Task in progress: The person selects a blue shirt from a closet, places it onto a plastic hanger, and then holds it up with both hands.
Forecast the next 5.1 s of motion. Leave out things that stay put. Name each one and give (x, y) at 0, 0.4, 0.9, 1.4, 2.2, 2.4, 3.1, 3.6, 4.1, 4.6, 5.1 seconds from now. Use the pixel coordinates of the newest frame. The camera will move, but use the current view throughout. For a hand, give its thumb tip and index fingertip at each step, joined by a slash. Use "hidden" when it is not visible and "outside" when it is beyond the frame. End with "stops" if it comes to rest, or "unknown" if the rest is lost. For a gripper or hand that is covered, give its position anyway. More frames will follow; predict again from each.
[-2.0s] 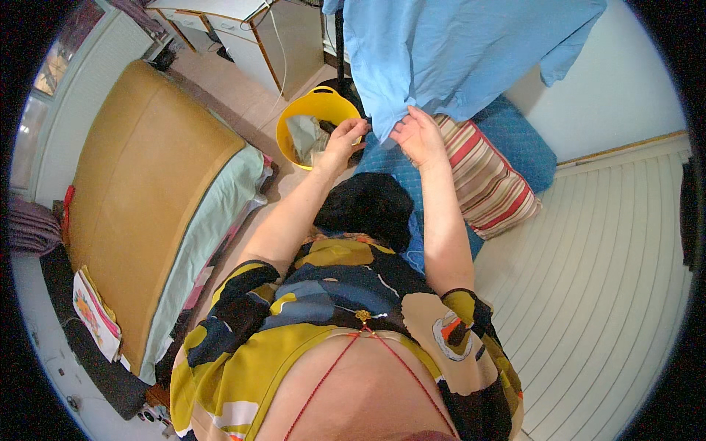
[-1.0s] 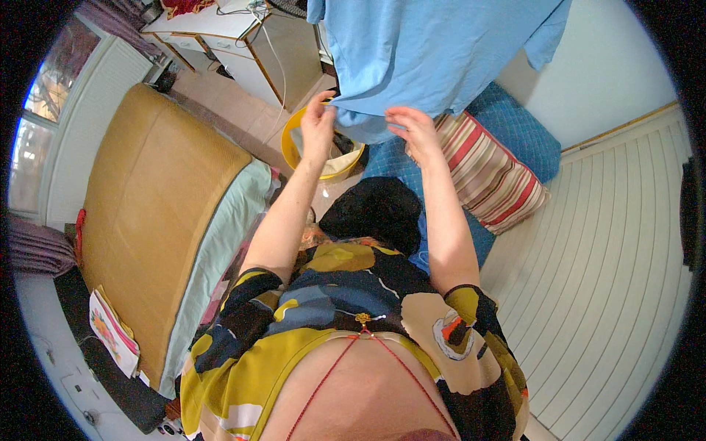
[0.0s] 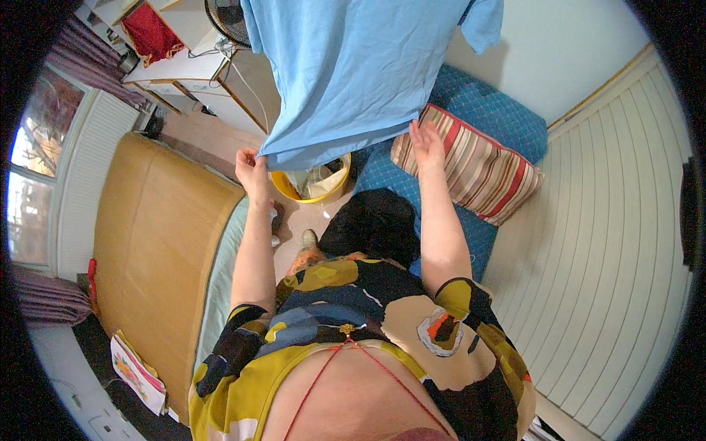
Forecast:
light blue T-shirt: (359, 55) (356, 57) (355, 58) (388, 72) (384, 54) (385, 46) (367, 5) (381, 3) (312, 2) outside (262, 14)
left hand: (261, 154)/(257, 154) (257, 159)/(252, 160) (247, 160)/(241, 159) (281, 162)/(283, 154) (302, 192)/(306, 179) (290, 183)/(287, 177) (279, 74)/(258, 58) (264, 32)/(263, 22) (204, 25)/(207, 21) (177, 47)/(179, 24) (151, 48)/(157, 43)
right hand: (426, 128)/(427, 122) (400, 130)/(407, 116) (405, 123)/(411, 117) (490, 153)/(487, 145) (480, 157)/(470, 151) (469, 159)/(460, 153) (453, 53)/(448, 33) (411, 34)/(403, 25) (337, 26)/(328, 21) (249, 31)/(254, 20) outside

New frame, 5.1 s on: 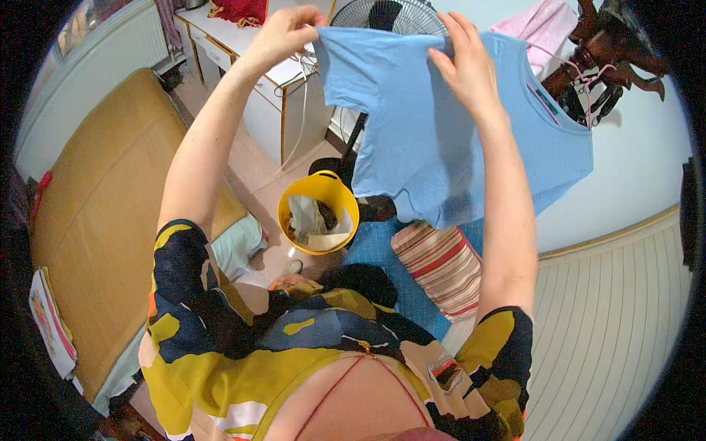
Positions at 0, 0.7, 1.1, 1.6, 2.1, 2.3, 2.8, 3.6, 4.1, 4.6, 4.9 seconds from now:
light blue T-shirt: (452, 127) (438, 145) (446, 148) (466, 154) (510, 220) (520, 226) (525, 223) (481, 144) (459, 136) (473, 142) (480, 152)
left hand: (315, 34)/(320, 33) (339, 46)/(338, 36) (365, 80)/(359, 55) (354, 224)/(353, 218) (409, 300)/(413, 297) (422, 312)/(426, 309) (411, 295)/(422, 290) (364, 81)/(368, 73) (323, 61)/(327, 56) (292, 44)/(297, 38) (287, 36)/(294, 32)
right hand: (437, 47)/(440, 24) (385, 55)/(378, 37) (385, 38)/(374, 31) (527, 153)/(519, 142) (608, 211)/(608, 204) (617, 227)/(617, 220) (619, 233)/(617, 236) (524, 170)/(526, 154) (552, 193)/(547, 194) (552, 207)/(552, 200) (559, 222)/(565, 211)

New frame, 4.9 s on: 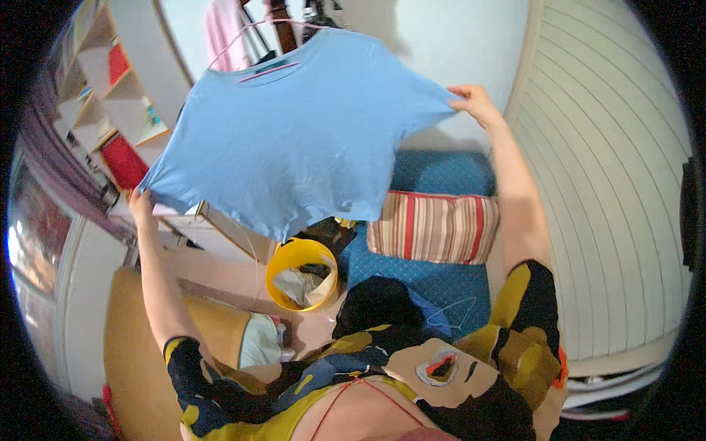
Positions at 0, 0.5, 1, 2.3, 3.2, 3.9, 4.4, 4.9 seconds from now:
light blue T-shirt: (296, 138) (294, 142) (296, 139) (300, 145) (308, 145) (329, 145) (336, 162) (343, 159)
left hand: (147, 188)/(149, 182) (158, 189)/(156, 178) (149, 187)/(149, 181) (149, 187)/(152, 183) (166, 183)/(167, 177) (274, 234)/(274, 232) (357, 229)/(364, 229) (383, 248)/(386, 241)
right hand: (451, 104)/(447, 90) (457, 91)/(451, 86) (463, 97)/(462, 86) (455, 86)/(452, 81) (393, 173)/(397, 163) (391, 205)/(389, 199) (397, 215)/(396, 215) (396, 228)/(398, 223)

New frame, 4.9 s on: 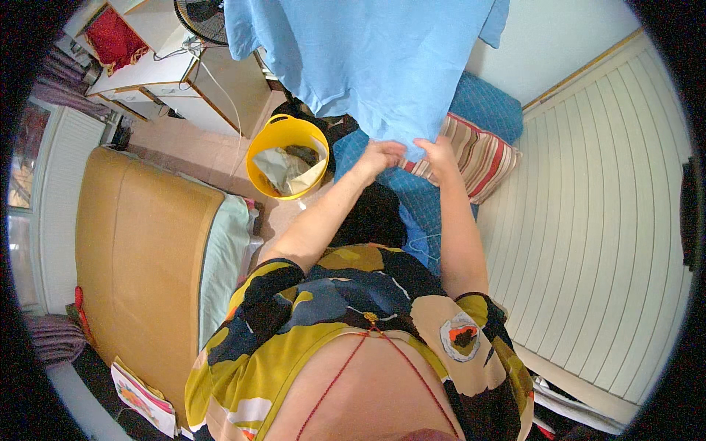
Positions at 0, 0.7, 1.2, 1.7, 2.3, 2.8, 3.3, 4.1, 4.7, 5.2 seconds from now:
light blue T-shirt: (375, 50) (373, 57) (364, 63) (354, 68) (355, 66) (364, 61) (361, 70) (365, 13) outside (329, 4)
left hand: (393, 155)/(397, 149) (310, 106)/(317, 101) (273, 124)/(268, 113) (250, 139)/(247, 138) (254, 149)/(261, 139) (284, 169)/(289, 155) (261, 138)/(262, 132) (248, 72)/(235, 61) outside outside
right hand: (414, 140)/(415, 134) (450, 156)/(446, 149) (440, 138)/(443, 139) (424, 143)/(430, 128) (440, 144)/(434, 131) (444, 147)/(440, 141) (454, 143)/(448, 139) (449, 121)/(444, 114) outside unknown

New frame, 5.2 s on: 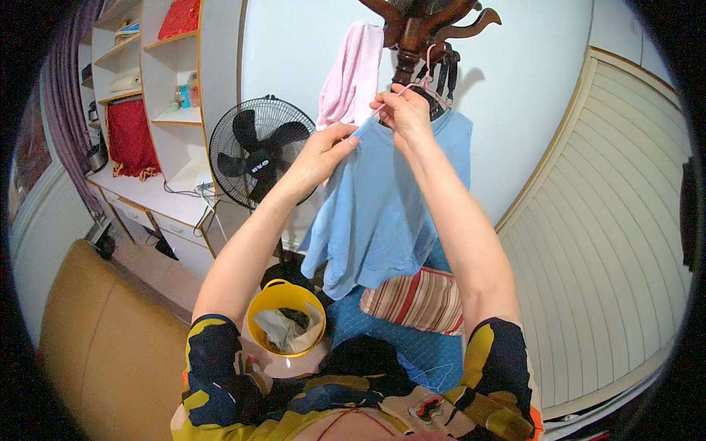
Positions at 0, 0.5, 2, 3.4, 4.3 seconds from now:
light blue T-shirt: (381, 204) (454, 227) (397, 177) (370, 201) (366, 222)
pink plastic hanger: (419, 94) (493, 100) (429, 74) hidden hidden
left hand: (355, 141)/(359, 135) (345, 133)/(350, 116) (311, 149)/(318, 131) (316, 218)/(304, 211) (317, 274)/(314, 267)
right hand: (386, 92)/(391, 85) (502, 110)/(487, 99) (467, 85)/(461, 85) (424, 245)/(424, 230) (408, 283)/(407, 278)

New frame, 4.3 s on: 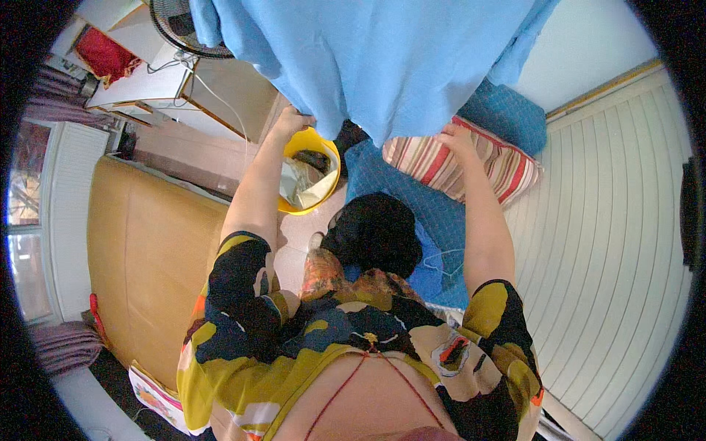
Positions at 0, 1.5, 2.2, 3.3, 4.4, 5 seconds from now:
light blue T-shirt: (381, 50) (360, 95) (371, 72) (354, 98) (362, 79) (366, 40)
left hand: (313, 119)/(312, 111) (281, 184)/(284, 182) (289, 190)/(293, 175) (284, 192)/(282, 188) (266, 175)/(268, 170) (287, 187)/(287, 176)
right hand: (437, 137)/(437, 129) (438, 161)/(434, 156) (447, 168)/(445, 158) (439, 179)/(437, 171) (451, 173)/(450, 162) (436, 181)/(433, 180)

